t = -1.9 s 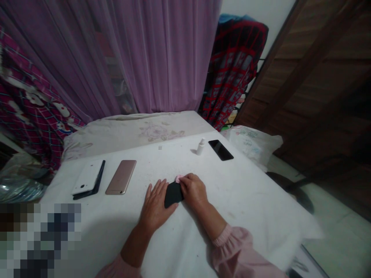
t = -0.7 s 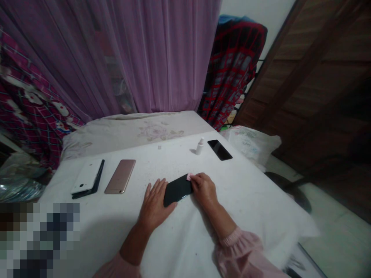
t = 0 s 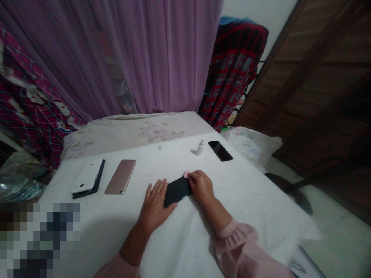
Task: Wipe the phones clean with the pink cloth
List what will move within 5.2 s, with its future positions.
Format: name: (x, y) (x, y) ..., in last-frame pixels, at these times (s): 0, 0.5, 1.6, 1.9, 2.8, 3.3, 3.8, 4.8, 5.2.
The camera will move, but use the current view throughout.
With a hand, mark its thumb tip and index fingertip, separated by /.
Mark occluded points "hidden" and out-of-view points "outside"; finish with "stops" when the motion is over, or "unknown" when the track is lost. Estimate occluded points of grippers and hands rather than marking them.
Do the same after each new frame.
blue phone with white ring on back: (178, 190) (178, 190) (176, 180) (175, 181) (174, 179) (175, 177) (173, 174) (174, 188) (173, 189)
small pink cloth: (186, 175) (190, 181) (191, 172) (183, 172) (179, 173) (191, 166) (187, 172) (190, 172) (182, 173)
left hand: (172, 201)/(169, 183) (172, 202)/(169, 183) (165, 191)/(166, 184) (165, 189)/(166, 186) (164, 187)/(165, 184) (162, 186)/(163, 185) (159, 180)/(162, 177) (159, 192)/(162, 185) (166, 202)/(162, 185)
right hand: (189, 176)/(186, 176) (194, 184)/(190, 182) (197, 174)/(191, 169) (186, 178)/(180, 171) (186, 178)/(178, 170) (191, 166)/(188, 164) (189, 173)/(185, 173) (191, 173)/(188, 170) (186, 174)/(182, 171)

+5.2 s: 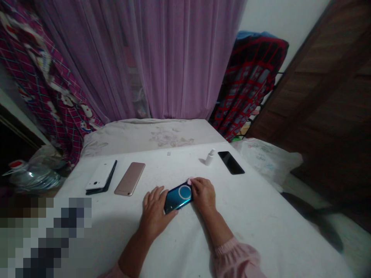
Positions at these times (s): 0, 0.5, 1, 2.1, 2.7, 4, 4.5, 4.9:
small pink cloth: (190, 181) (174, 190) (180, 190) (191, 186) (196, 196) (179, 200) (176, 193) (173, 192)
right hand: (193, 183)/(189, 179) (177, 192)/(172, 190) (183, 192)/(178, 191) (193, 188)/(189, 186) (198, 198)/(194, 197) (180, 201)/(177, 204) (176, 193)/(174, 198) (174, 192)/(172, 195)

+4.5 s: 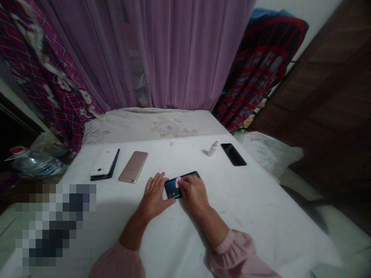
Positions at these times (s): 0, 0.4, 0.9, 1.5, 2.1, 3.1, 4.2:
small pink cloth: (179, 181) (176, 181) (172, 185) (168, 191) (166, 192) (186, 183) (171, 194)
right hand: (179, 182)/(177, 186) (177, 181)/(175, 184) (172, 185)/(171, 189) (169, 192)/(168, 195) (168, 193)/(166, 194) (187, 185)/(183, 186) (170, 195)/(169, 199)

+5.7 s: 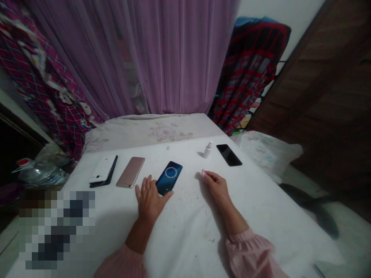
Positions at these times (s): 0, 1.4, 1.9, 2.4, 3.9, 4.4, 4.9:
blue phone with white ring on back: (169, 178) (178, 182) (178, 182) (176, 182) (178, 183) stops
small pink cloth: (203, 173) (189, 177) (190, 178) (185, 170) (186, 174) (191, 180) (187, 173)
left hand: (167, 192)/(156, 181) (181, 189)/(175, 174) (181, 188)/(174, 174) (178, 188)/(174, 173) (181, 191)/(175, 175) stops
right hand: (202, 173)/(201, 171) (191, 178)/(186, 177) (193, 179)/(187, 177) (188, 172)/(183, 171) (190, 173)/(186, 172) (194, 182)/(190, 179) (189, 173)/(187, 173)

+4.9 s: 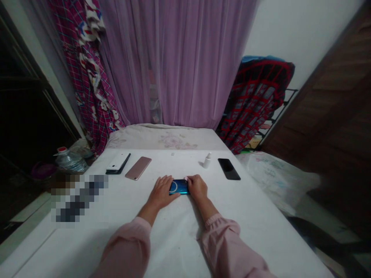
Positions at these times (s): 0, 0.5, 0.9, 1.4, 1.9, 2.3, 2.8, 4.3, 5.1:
small pink cloth: (187, 178) (188, 186) (181, 178) (186, 179) (188, 182) (188, 180) (190, 187) (197, 188) (189, 183)
left hand: (179, 194)/(175, 180) (177, 191)/(172, 177) (177, 191)/(172, 178) (177, 192)/(173, 178) (177, 192)/(173, 178) (178, 192)/(173, 179) (178, 193)/(172, 179) (176, 192)/(171, 176) (169, 195)/(165, 180)
right hand: (188, 178)/(187, 178) (191, 189)/(186, 187) (183, 178)/(181, 178) (188, 179)/(186, 178) (190, 182)/(188, 181) (190, 181)/(188, 179) (193, 189)/(189, 186) (197, 182)/(194, 183) (195, 180)/(193, 180)

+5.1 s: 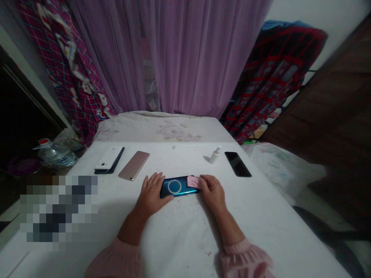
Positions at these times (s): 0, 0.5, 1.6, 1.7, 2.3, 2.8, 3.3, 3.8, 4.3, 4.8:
small pink cloth: (194, 181) (189, 185) (180, 183) (182, 177) (185, 186) (182, 189) (186, 189) (193, 177) (183, 180) (187, 177)
left hand: (171, 195)/(166, 178) (174, 187)/(174, 178) (177, 185)/(175, 187) (175, 183)/(174, 186) (182, 188)/(181, 185) (180, 187)/(179, 186) (183, 191)/(180, 194) (171, 192)/(165, 175) stops
right hand: (202, 179)/(199, 177) (195, 183)/(192, 181) (187, 185)/(185, 183) (190, 182)/(191, 179) (188, 187)/(187, 182) (184, 189)/(186, 175) (182, 189)/(180, 190) (196, 177)/(192, 174) (179, 190)/(179, 177) (185, 185)/(186, 175)

